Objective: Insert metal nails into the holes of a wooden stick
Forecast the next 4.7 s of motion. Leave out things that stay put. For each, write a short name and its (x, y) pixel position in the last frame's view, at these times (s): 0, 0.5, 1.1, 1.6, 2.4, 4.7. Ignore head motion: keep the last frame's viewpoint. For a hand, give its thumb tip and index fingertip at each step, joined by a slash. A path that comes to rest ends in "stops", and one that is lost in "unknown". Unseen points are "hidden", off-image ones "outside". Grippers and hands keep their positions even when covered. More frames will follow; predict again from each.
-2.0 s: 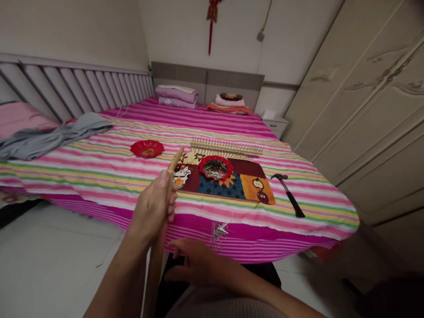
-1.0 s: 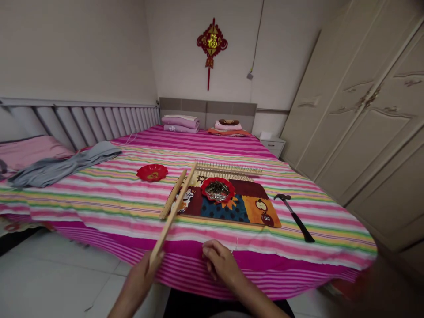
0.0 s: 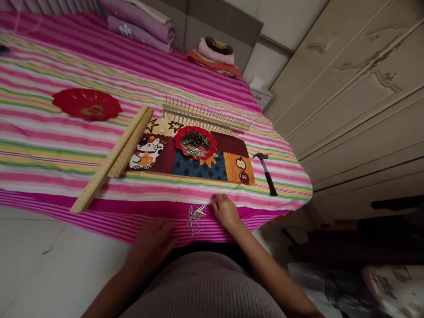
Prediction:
bunch of loose metal nails: (197, 217) (197, 217) (193, 215) (190, 215) (183, 217) (183, 145)
left hand: (173, 234)/(174, 229) (184, 238)/(189, 236) (178, 237)/(187, 232) (177, 240)/(182, 242) (176, 239)/(178, 245) unknown
right hand: (215, 201)/(213, 198) (207, 207)/(205, 199) (197, 231)/(196, 205) (188, 228)/(190, 209) (186, 225)/(184, 220) (186, 141)/(182, 140)

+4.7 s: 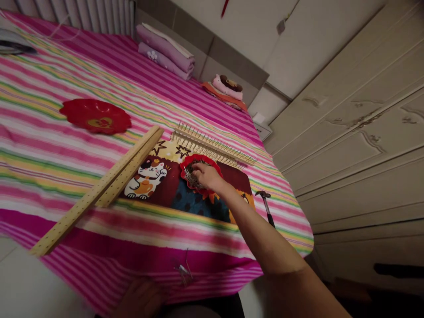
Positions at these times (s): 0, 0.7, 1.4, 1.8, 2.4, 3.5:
bunch of loose metal nails: (191, 176) (180, 266) (177, 274) (176, 271) (191, 264) (199, 178)
right hand: (194, 171)/(190, 169) (191, 263)/(179, 258) (188, 280)/(185, 258) (181, 277)/(177, 267) (190, 263)/(192, 265) (205, 210)/(202, 214)

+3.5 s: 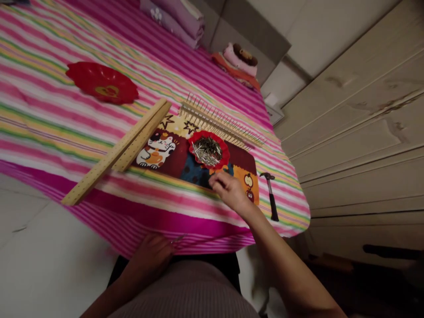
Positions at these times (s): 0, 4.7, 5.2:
wooden stick studded with nails: (223, 125) hidden (150, 186)
right hand: (211, 185)/(208, 188) (186, 220)/(184, 221) (170, 275)/(160, 281)

